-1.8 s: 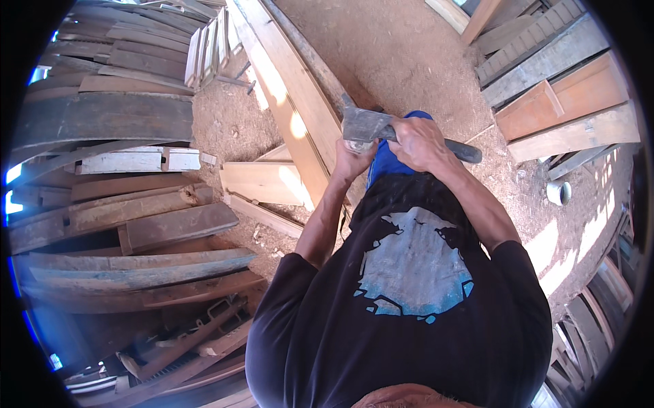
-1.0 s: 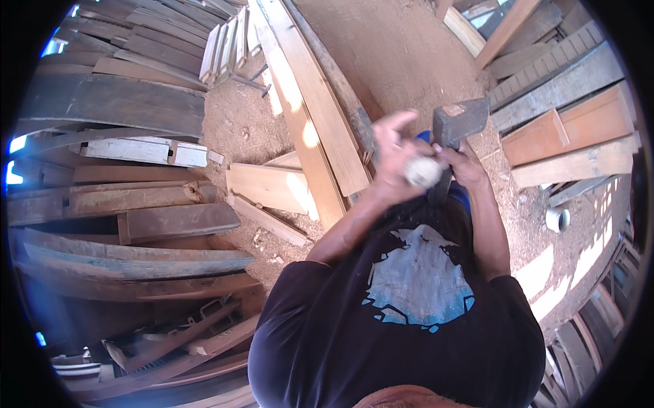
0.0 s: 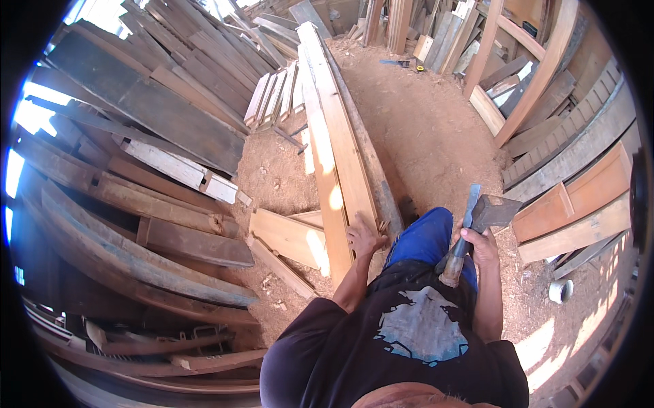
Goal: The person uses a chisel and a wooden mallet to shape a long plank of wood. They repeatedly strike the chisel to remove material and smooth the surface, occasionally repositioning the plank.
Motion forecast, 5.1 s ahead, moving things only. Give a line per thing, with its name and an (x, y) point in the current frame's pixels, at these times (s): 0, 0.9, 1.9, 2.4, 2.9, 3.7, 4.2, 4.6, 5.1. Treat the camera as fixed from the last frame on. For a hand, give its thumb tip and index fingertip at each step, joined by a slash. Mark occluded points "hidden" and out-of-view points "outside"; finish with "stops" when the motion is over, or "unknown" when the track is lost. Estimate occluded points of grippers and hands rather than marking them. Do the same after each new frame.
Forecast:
long pale wooden plank: (338, 124) (362, 157) (375, 106) (435, 110) (424, 73) (393, 57) (385, 36) (380, 22) (354, 20)
dark block-headed mallet: (487, 220) (485, 220) (492, 220) (501, 210) (506, 195) (535, 178) (542, 170) (478, 70) (433, 69)
wooden-handled chisel: (463, 238) (463, 238) (477, 234) (484, 221) (483, 214) (518, 177) (524, 170) (479, 77) (430, 77)
left hand: (385, 239)/(355, 214) (365, 213)/(390, 204) (426, 200)/(431, 198) (463, 189)/(465, 192) (479, 190)/(480, 192) (407, 110)/(408, 120) (418, 83)/(421, 87) (426, 77)/(436, 85) (417, 79)/(423, 84)
right hand: (463, 231)/(462, 223) (463, 227)/(461, 220) (488, 213)/(486, 207) (493, 206)/(492, 205) (491, 195)/(494, 193) (529, 167)/(527, 168) (533, 162)/(535, 164) (474, 69)/(473, 71) (427, 69)/(428, 71)

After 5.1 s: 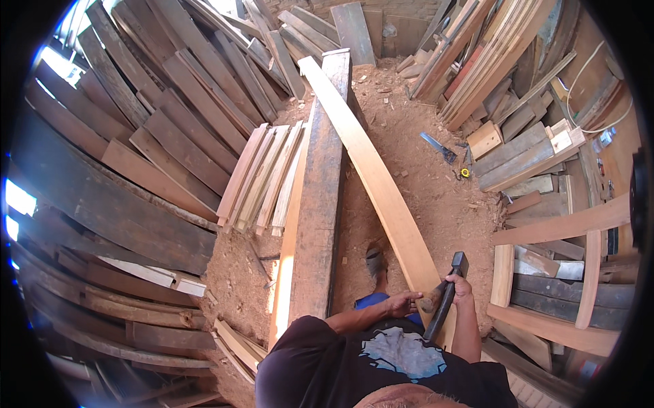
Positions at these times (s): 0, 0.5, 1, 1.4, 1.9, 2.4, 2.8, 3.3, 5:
long pale wooden plank: (378, 184) (362, 178) (357, 163) (351, 164) (325, 132) (260, 122) (201, 198) (233, 307) (324, 284)
dark block-headed mallet: (454, 279) (447, 278) (448, 259) (447, 248) (451, 216) (432, 186) (402, 177) (356, 177) (308, 179)
wooden-handled chisel: (440, 292) (433, 296) (437, 282) (438, 269) (446, 237) (436, 211) (411, 200) (372, 193) (331, 178)
left hand: (420, 294)/(427, 294) (370, 204)/(382, 209) (403, 232)/(408, 235) (375, 186)/(373, 188) (363, 160)/(357, 160) (339, 158)/(329, 155) (316, 207)/(308, 202) (293, 266)/(286, 264) (320, 259)/(327, 255)
right hand: (447, 276)/(447, 276) (439, 280)/(439, 279) (441, 264)/(442, 263) (440, 254)/(441, 253) (445, 223)/(445, 220) (430, 195)/(429, 194) (402, 186)/(399, 188) (360, 187)/(358, 186) (320, 176)/(317, 176)

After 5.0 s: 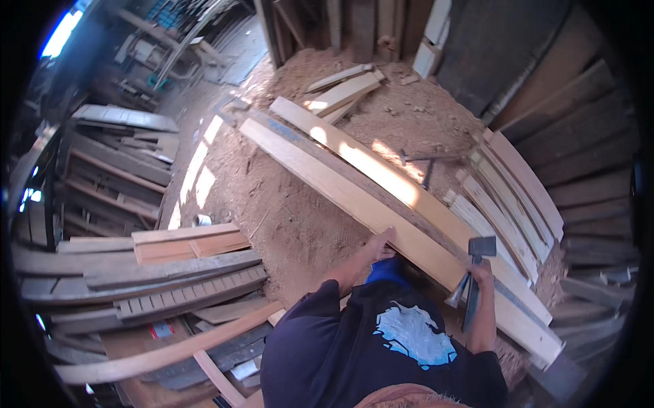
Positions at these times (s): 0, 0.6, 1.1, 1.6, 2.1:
long pale wooden plank: (376, 217) (443, 252) (449, 261) (438, 260) (489, 302)
dark block-headed mallet: (478, 261) (465, 282) (405, 350) (388, 357) (419, 365)
wooden-handled chisel: (463, 284) (435, 299) (391, 333) (380, 340) hidden
left hand: (400, 229)/(402, 234) (410, 256)/(440, 247) (400, 246)/(436, 242) (409, 244)/(438, 232) (497, 311)/(521, 300)
right hand: (471, 276)/(475, 271) (451, 288)/(454, 288) (406, 339)/(407, 340) (393, 349)/(390, 348) (423, 359)/(420, 358)

